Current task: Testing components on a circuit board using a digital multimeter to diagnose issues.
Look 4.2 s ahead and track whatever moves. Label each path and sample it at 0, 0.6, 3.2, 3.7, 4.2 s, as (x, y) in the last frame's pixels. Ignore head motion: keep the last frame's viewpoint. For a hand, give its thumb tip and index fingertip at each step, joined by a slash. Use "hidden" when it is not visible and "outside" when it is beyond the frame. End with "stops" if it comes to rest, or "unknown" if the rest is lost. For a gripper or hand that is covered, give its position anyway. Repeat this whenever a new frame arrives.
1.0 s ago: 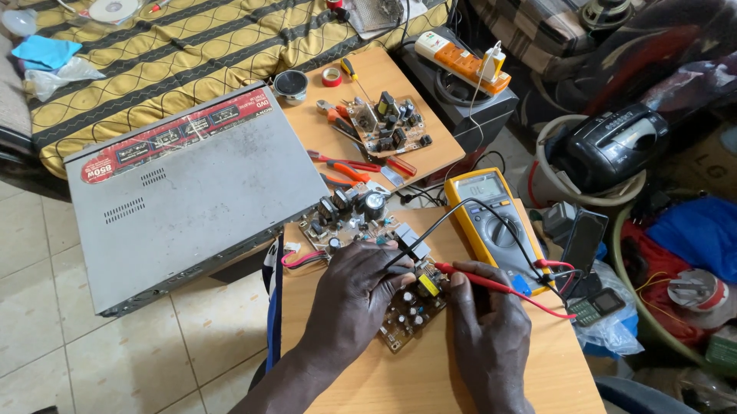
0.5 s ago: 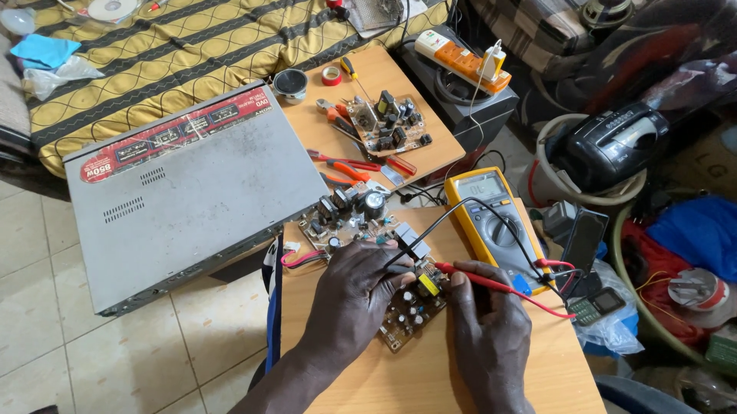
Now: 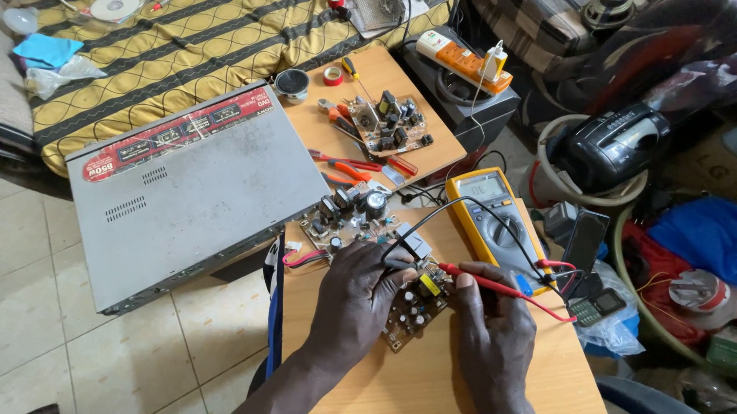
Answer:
red multimeter probe: (478, 279) (471, 314) (336, 371) stops
black multimeter probe: (396, 265) (394, 249) (331, 389) hidden hidden
long circuit board with capacitors: (375, 255) (375, 255) (294, 266) (292, 271) (297, 275)
left hand: (414, 269)/(412, 263) (405, 263)/(399, 272) (353, 294)/(346, 298) (359, 312)/(346, 316) (368, 321)/(353, 322)
right hand: (466, 276)/(459, 269) (487, 296)/(456, 310) unknown

